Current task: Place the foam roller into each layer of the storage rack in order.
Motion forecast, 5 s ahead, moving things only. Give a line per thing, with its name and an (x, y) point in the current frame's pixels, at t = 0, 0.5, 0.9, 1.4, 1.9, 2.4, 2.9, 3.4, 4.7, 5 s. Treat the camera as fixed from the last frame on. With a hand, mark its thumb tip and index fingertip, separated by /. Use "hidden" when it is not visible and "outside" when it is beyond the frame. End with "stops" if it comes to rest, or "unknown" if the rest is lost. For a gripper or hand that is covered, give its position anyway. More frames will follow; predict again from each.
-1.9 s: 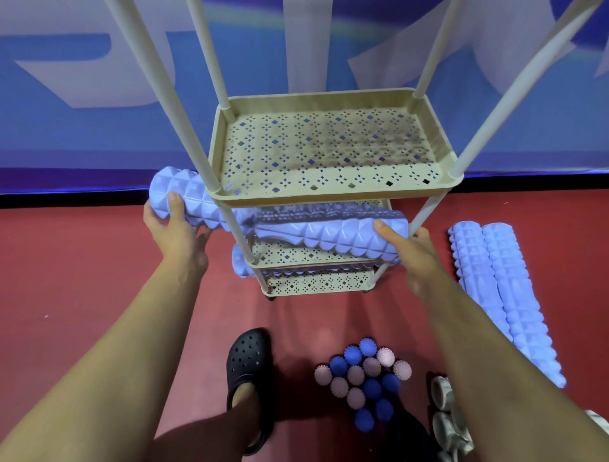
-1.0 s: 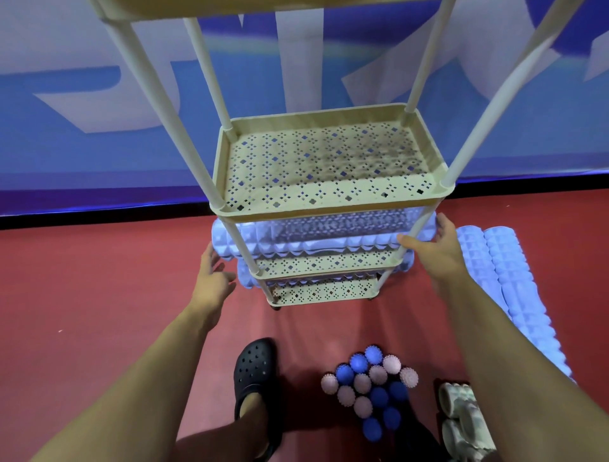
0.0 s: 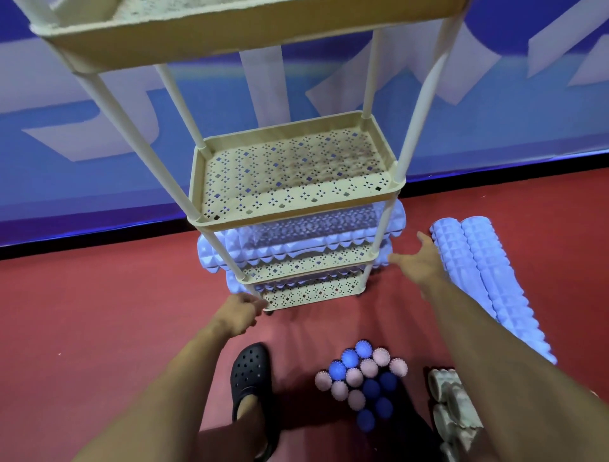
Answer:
long blue foam roller: (466, 273) (466, 273) (463, 281) (444, 280) (440, 281) (506, 216) (490, 235) (412, 250) (371, 245) (346, 247)
left hand: (264, 302)/(264, 312) (403, 278)/(400, 272) (398, 294)/(395, 285) (373, 298)/(372, 296) (383, 294)/(380, 290) (396, 255)/(390, 247) (337, 259)/(336, 261) (266, 249)/(275, 250) (242, 262)/(212, 248) (249, 269)/(221, 246)
right hand: (386, 254)/(418, 231) (455, 314)/(480, 302) (461, 337)/(495, 330) (438, 323)/(483, 326) (425, 315)/(430, 326) (495, 243)/(430, 256) (368, 274)/(363, 260) (442, 236)/(413, 237) (448, 247)/(424, 249) (412, 239)/(391, 244)

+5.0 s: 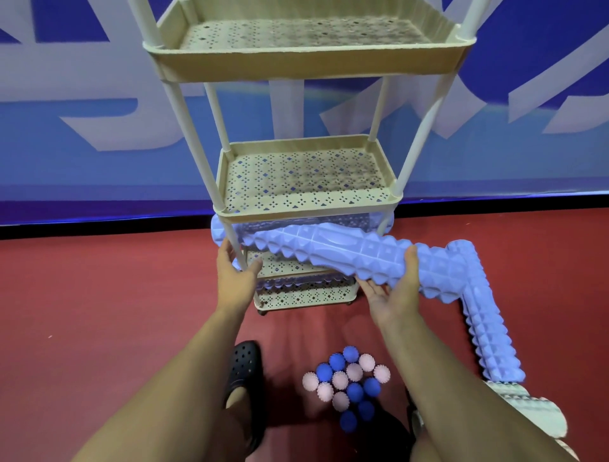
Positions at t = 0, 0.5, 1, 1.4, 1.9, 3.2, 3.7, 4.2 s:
long blue foam roller: (344, 251) (332, 246) (332, 242) (317, 236) (303, 233) (258, 224) (266, 228) (288, 233)
left hand: (259, 261)/(235, 238) (218, 234)/(214, 221) (226, 213)/(243, 213) (207, 211)/(227, 216) (199, 213)/(206, 204) (149, 214)/(143, 203) (158, 216)/(159, 208) (210, 250)/(183, 218)
right hand: (405, 245)/(386, 250) (387, 234)/(368, 250) (393, 232)/(399, 253) (394, 226)/(399, 240) (371, 230)/(385, 255) (339, 235)/(374, 216) (345, 236)/(366, 229) (364, 239)/(390, 209)

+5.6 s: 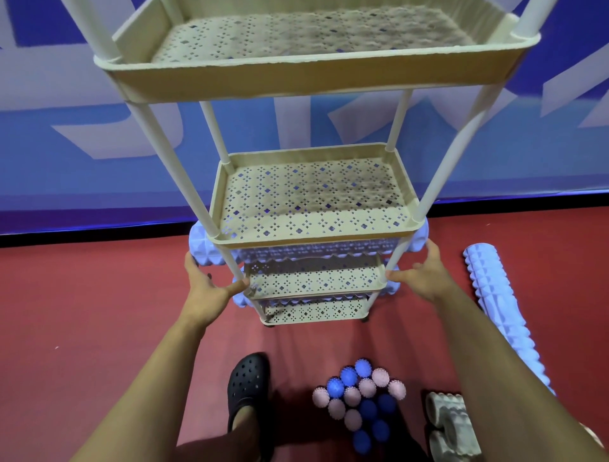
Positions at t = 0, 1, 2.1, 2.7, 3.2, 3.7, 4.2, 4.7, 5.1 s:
long blue foam roller: (504, 310) (504, 310) (483, 305) (593, 265) (511, 316) (377, 272) (382, 222) (338, 185) (288, 175)
left hand: (249, 280)/(201, 249) (493, 342)/(484, 320) (444, 310)/(432, 295) (502, 344)/(439, 302) (294, 392)/(279, 324) (200, 273)/(213, 257) (273, 231)/(273, 229) (288, 200)/(286, 208) (269, 179)/(264, 198)
right hand: (391, 278)/(419, 245) (489, 353)/(513, 349) (454, 323)/(450, 336) (504, 305)/(453, 286) (604, 395)/(483, 348) (569, 304)/(501, 292) (561, 286)/(528, 272) (468, 204)/(467, 204) (368, 165)/(376, 175)

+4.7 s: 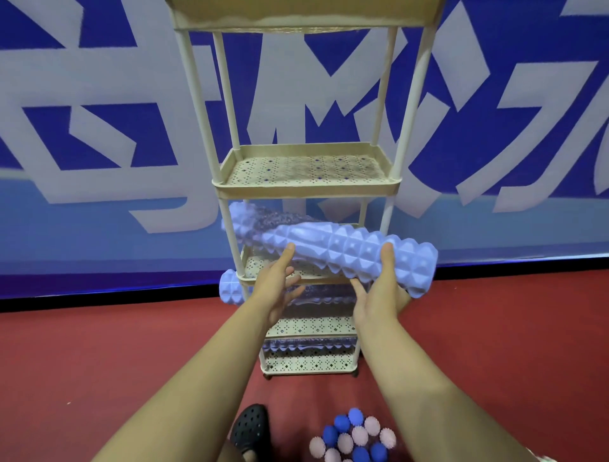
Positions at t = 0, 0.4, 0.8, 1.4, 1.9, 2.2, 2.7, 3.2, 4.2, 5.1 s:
long blue foam roller: (324, 246) (290, 239) (277, 235) (308, 227) stops
short white foam roller: outside outside outside outside outside outside outside outside (527, 432) (353, 296)
left hand: (294, 247)/(292, 256) (283, 238)/(278, 252) (279, 247)/(253, 253) (290, 259)/(265, 244) (321, 270)/(314, 249) (416, 323)/(406, 298) (568, 415)/(552, 382) (537, 439)/(524, 413) (517, 365)/(498, 347) (303, 398)/(274, 298)
right hand: (381, 245)/(388, 249) (335, 229)/(342, 236) (329, 220)/(335, 241) (346, 229)/(351, 245) (340, 259)/(347, 243) (423, 333)/(424, 310) outside/(524, 456) outside (522, 440)/(528, 402) (367, 283)/(398, 284)

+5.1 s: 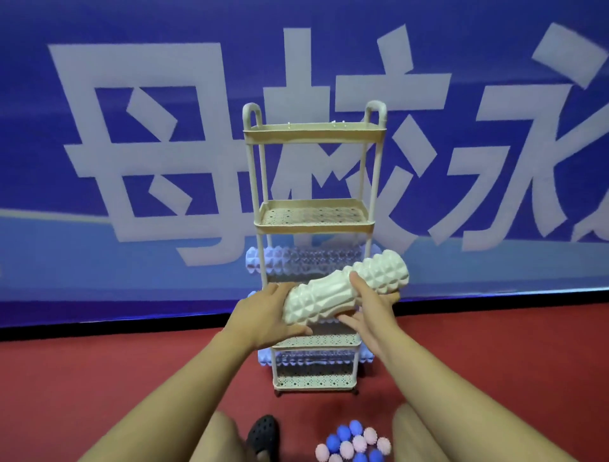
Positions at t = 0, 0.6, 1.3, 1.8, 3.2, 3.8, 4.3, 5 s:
short white foam roller: (343, 289) (315, 309) (323, 277) (315, 272) (314, 255) (313, 254) (314, 254) (314, 249)
left hand: (314, 332)/(297, 286) (290, 327)/(289, 292) (270, 256)/(251, 243) (262, 242)/(261, 246) stops
right hand: (348, 274)/(369, 282) (323, 326)/(324, 290) (319, 292)/(330, 267) (314, 284)/(321, 261) (316, 262)/(317, 246) (315, 267)/(319, 246) (317, 267)/(325, 259) (315, 259)/(323, 254)

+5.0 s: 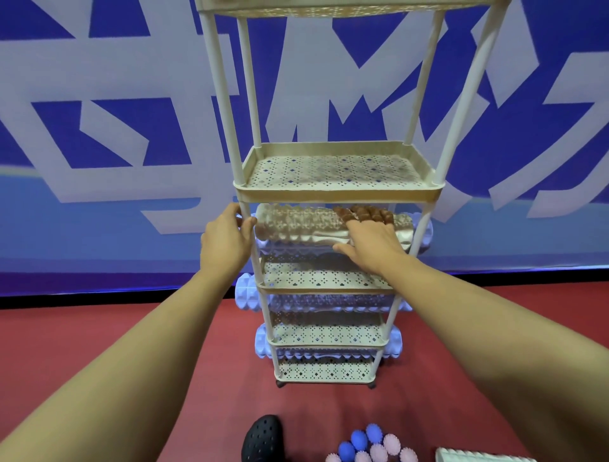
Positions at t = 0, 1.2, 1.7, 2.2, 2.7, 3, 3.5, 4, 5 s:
short white foam roller: (333, 226) (334, 248) (330, 236) (333, 239) (332, 253) stops
short white foam roller: hidden hidden hidden hidden hidden hidden outside outside (531, 359)
left hand: (250, 215)/(247, 219) (249, 216)/(246, 218) (251, 216)/(247, 220) (250, 217)/(246, 219) (259, 231)/(243, 223) (270, 261)/(246, 256) (424, 353)/(408, 331) (477, 412)/(463, 389) (427, 333)/(411, 314)
right hand: (334, 242)/(347, 234) (338, 260)/(334, 224) (330, 254)/(344, 242) (339, 255)/(343, 231) (339, 268)/(339, 228) (341, 266)/(347, 230) (476, 387)/(473, 356) outside/(496, 456) (481, 341)/(493, 321)

